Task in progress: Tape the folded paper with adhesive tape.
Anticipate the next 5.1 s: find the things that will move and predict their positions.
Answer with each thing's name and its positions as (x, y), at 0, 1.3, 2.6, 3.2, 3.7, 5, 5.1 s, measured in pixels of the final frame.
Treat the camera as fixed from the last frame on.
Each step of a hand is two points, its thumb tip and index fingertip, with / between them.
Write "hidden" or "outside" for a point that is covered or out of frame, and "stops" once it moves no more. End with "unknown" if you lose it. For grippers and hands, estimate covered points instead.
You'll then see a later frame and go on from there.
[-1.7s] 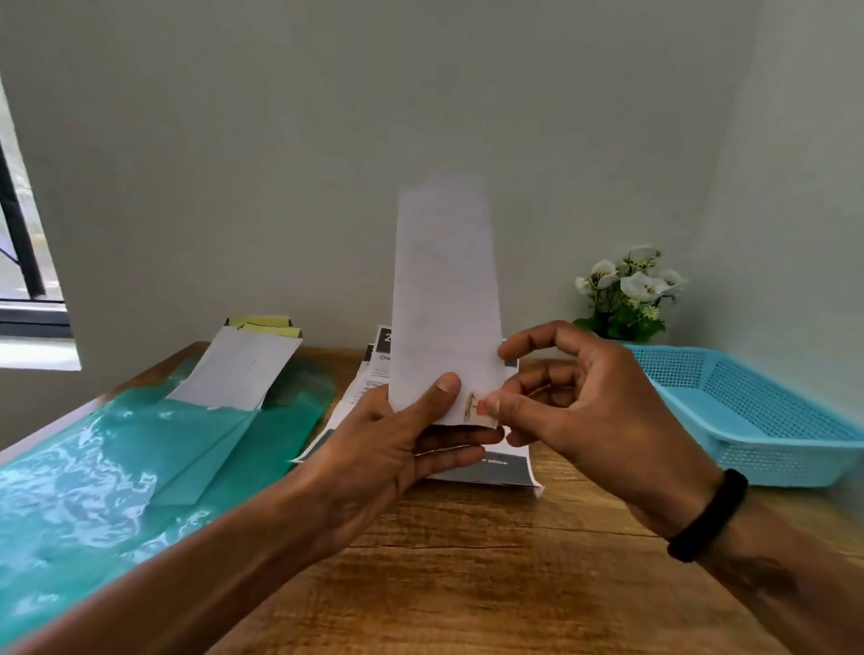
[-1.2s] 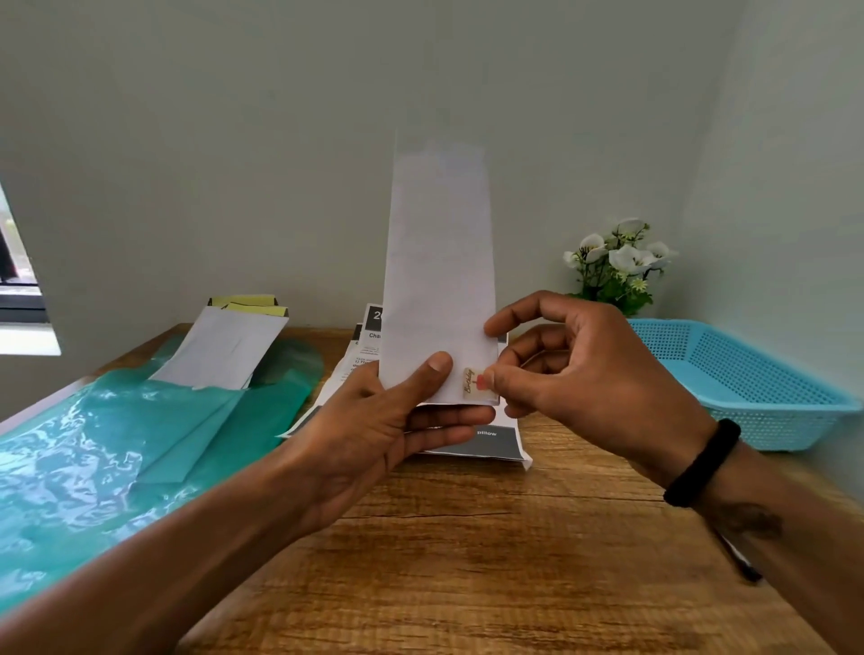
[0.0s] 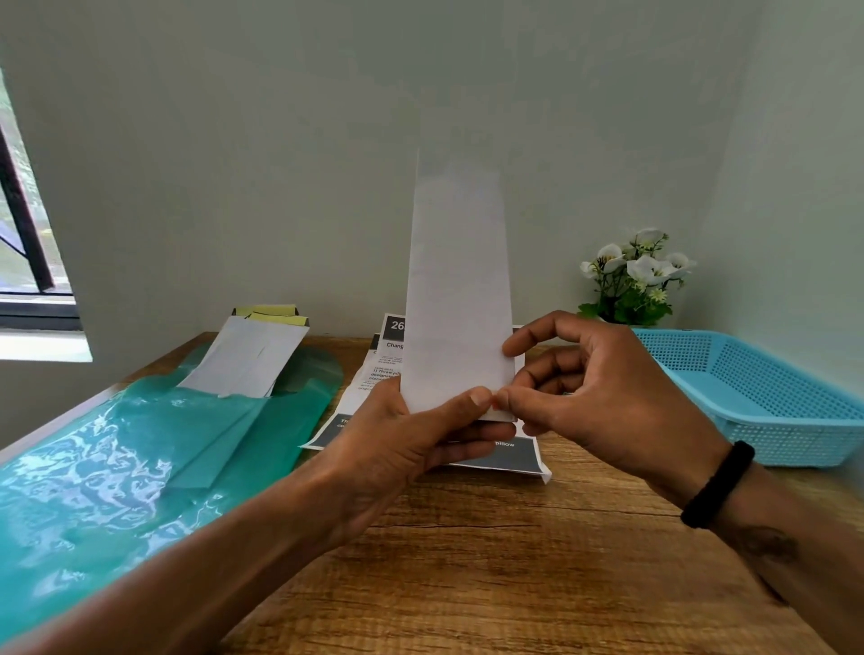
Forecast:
white envelope with red sticker: (459, 290) (431, 285) (430, 306) (421, 314) (465, 290) (755, 340) (753, 364)
left hand: (478, 396)/(473, 372) (457, 377)/(447, 365) (477, 408)/(443, 374) (385, 272)/(387, 260) (450, 249)/(450, 248) outside outside
right hand: (497, 396)/(508, 347) (497, 394)/(516, 324) (505, 410)/(521, 348) (506, 239)/(525, 187) (527, 114)/(524, 92) outside outside

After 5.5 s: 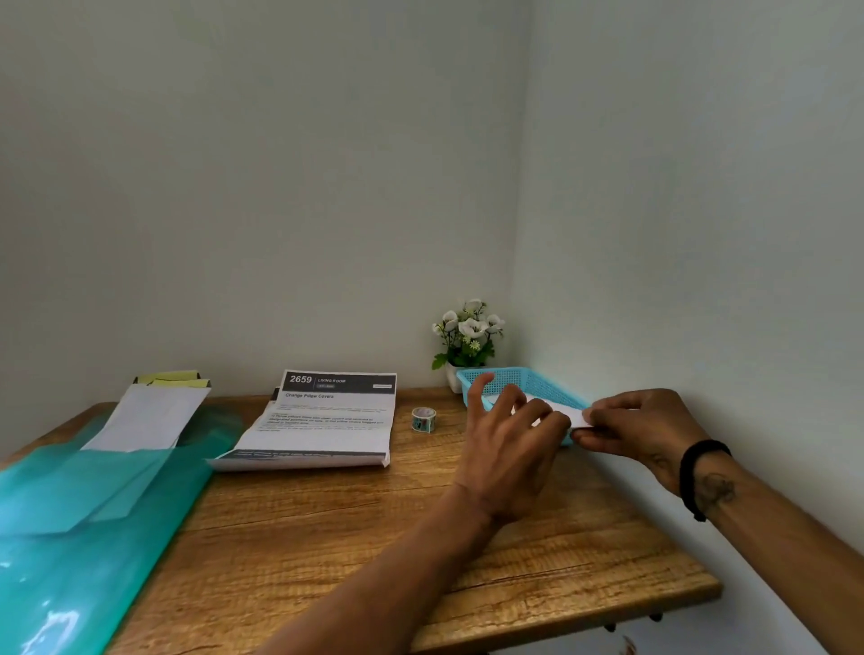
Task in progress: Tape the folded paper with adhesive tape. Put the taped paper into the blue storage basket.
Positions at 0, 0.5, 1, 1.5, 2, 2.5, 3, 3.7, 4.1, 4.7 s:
white envelope with red sticker: (562, 412) (558, 409) (532, 408) stops
printed paper sheet numbered 2659: (324, 421) (324, 421) (324, 421) (308, 415) (292, 437) (310, 436) (318, 454) (330, 445) (319, 446) (308, 463)
left hand: (555, 442)/(559, 430) (544, 433)/(548, 413) (359, 353)/(357, 366) (288, 391)/(290, 395) (286, 414)/(278, 423) (288, 427)/(278, 423) (279, 415)/(279, 402) (260, 387)/(262, 382) (268, 406)/(272, 396) (262, 425)/(273, 418)
right hand: (584, 425)/(588, 419) (574, 402)/(586, 403) (383, 433)/(394, 398) (351, 452)/(336, 444) (362, 472)/(358, 460) (302, 439)/(330, 422) (308, 454)/(332, 428) (390, 392)/(406, 366) (387, 399)/(392, 387) (367, 400)/(370, 396)

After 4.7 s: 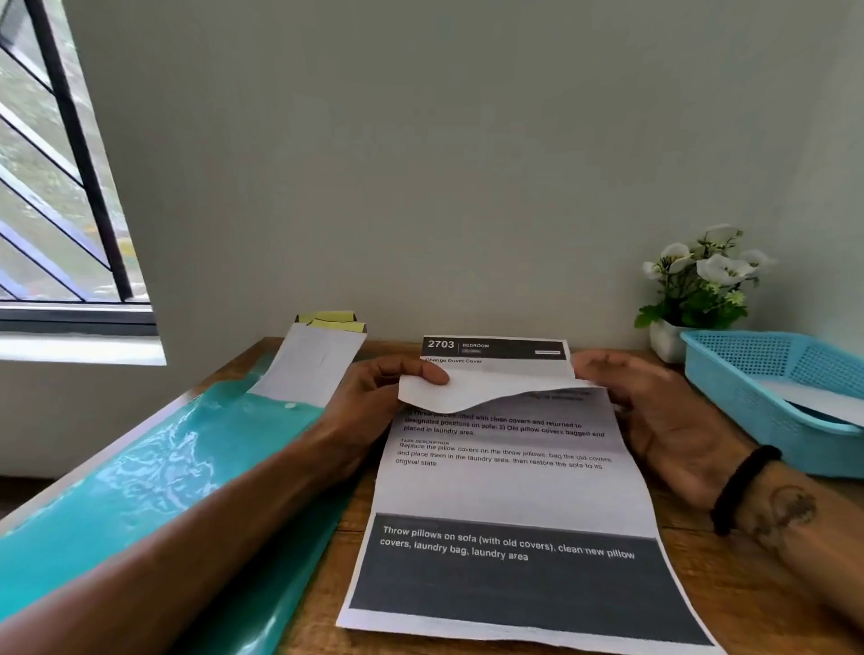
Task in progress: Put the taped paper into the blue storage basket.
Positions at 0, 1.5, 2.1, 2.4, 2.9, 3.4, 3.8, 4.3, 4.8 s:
printed paper sheet numbered 2659: (510, 473) (490, 397) (510, 355) (514, 343) (508, 371) (447, 339) (484, 334) (496, 353) (497, 363)
left hand: (427, 389)/(442, 382) (401, 369)/(423, 350) (416, 354)/(425, 354) (396, 346)/(417, 355) (432, 365)/(416, 323) (483, 362)/(463, 343) (430, 324)/(422, 329) (457, 345)/(457, 288) (444, 358)/(458, 343)
right hand: (573, 373)/(567, 364) (576, 367)/(555, 362) (585, 369)/(589, 338) (597, 365)/(584, 348) (594, 348)/(577, 343) (543, 391)/(535, 354) (564, 387)/(555, 351) (577, 358)/(581, 339) (555, 374)/(564, 331)

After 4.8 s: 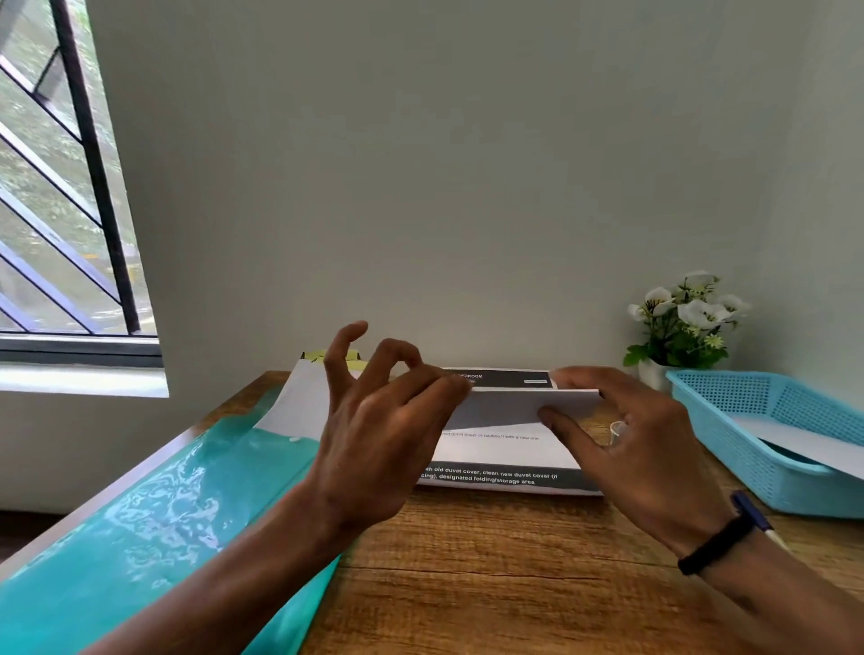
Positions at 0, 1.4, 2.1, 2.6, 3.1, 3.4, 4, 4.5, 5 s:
printed paper sheet numbered 2659: (493, 406) (510, 439) (508, 441) (505, 443) (508, 437) (513, 438) (508, 440) (541, 369) (548, 373)
white envelope with yellow flap strip: (290, 419) (305, 402) (307, 417) (343, 346) (354, 344) (273, 468) (216, 470) (326, 437) (320, 441)
left hand: (443, 398)/(457, 385) (342, 402)/(287, 385) (286, 369)/(284, 372) (328, 251)/(339, 253) (412, 280)/(420, 293) (364, 421)/(333, 433) (304, 412)/(254, 430) (396, 348)/(358, 385) (379, 345)/(356, 384)
right hand: (546, 416)/(554, 375) (527, 458)/(551, 427) (538, 459)/(552, 429) (537, 454)/(566, 419) (547, 446)/(562, 424) (540, 443)/(560, 414) (539, 453)/(550, 422) (575, 393)/(592, 375) (580, 396)/(592, 377)

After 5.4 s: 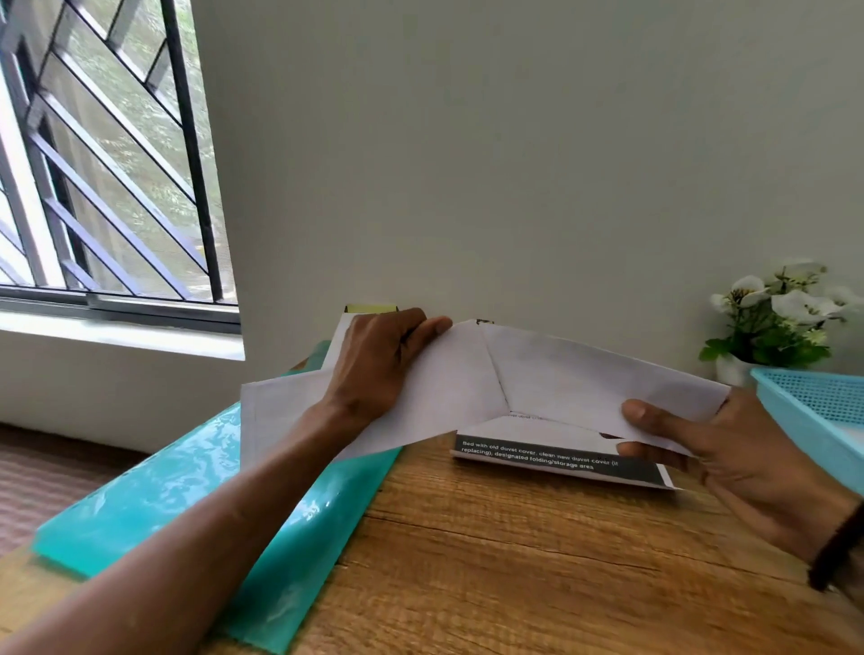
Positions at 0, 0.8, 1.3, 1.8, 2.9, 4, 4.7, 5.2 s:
printed paper sheet numbered 2659: (594, 385) (588, 409) (607, 403) (587, 378) hidden hidden hidden hidden
white envelope with yellow flap strip: (375, 402) (411, 397) (451, 369) (437, 356) (485, 381) (593, 555) (636, 554) (534, 529)
left hand: (437, 314)/(415, 353) (518, 379)/(503, 335) (527, 439)/(520, 318) (518, 424)/(502, 307) (590, 454)/(564, 317) (558, 410)/(555, 399) (564, 410)/(563, 408) (543, 346)/(551, 399)
right hand: (634, 409)/(627, 391) (614, 425)/(614, 391) (615, 414)/(611, 383) (627, 398)/(629, 386) (595, 409)/(583, 379) (604, 432)/(594, 412) (618, 412)/(617, 389) (618, 372)/(585, 378)

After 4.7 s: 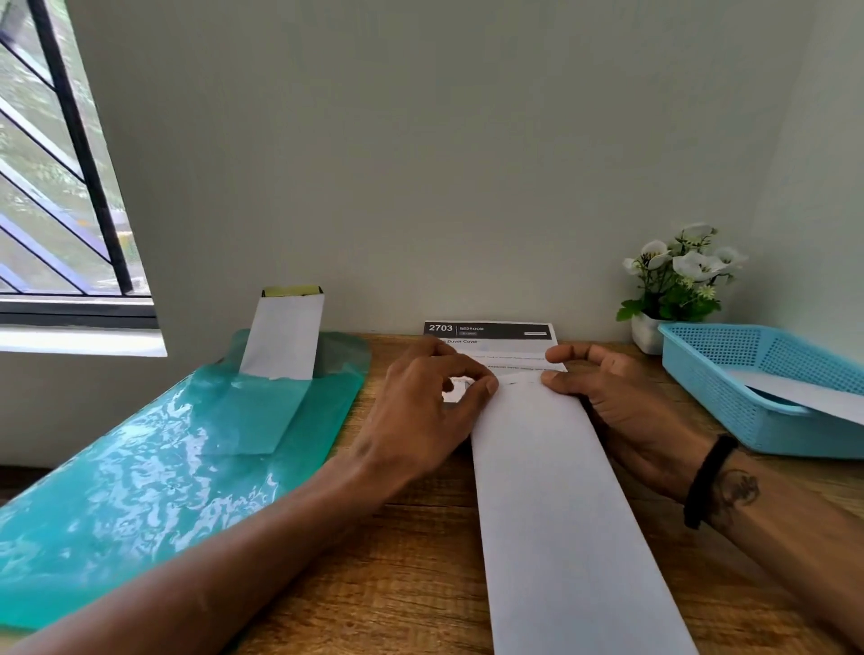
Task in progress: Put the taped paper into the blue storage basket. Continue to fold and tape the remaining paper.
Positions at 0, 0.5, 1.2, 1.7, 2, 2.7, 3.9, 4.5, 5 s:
white envelope with yellow flap strip: (556, 500) (464, 490) (478, 422) (499, 441) stops
small roll of patterned tape: hidden hidden (618, 384) (619, 386) (620, 387) (510, 371) (490, 379) (628, 382) hidden
small teal piece of tape: hidden hidden hidden hidden hidden (518, 374) (529, 356) (616, 288) (542, 340)
left hand: (492, 376)/(493, 374) (469, 316)/(481, 366) (418, 326)/(427, 332) (515, 414)/(489, 376) (514, 418)/(501, 377) (513, 395)/(510, 355) (496, 396)/(490, 361) (642, 404)/(609, 375) (483, 355)/(449, 346)
right hand: (542, 373)/(542, 352) (538, 335)/(511, 344) (501, 405)/(507, 383) (567, 369)/(574, 353) (589, 400)/(599, 368) (537, 372)/(547, 328) (550, 349)/(558, 321) (640, 291)/(651, 272) (528, 377)/(557, 309)

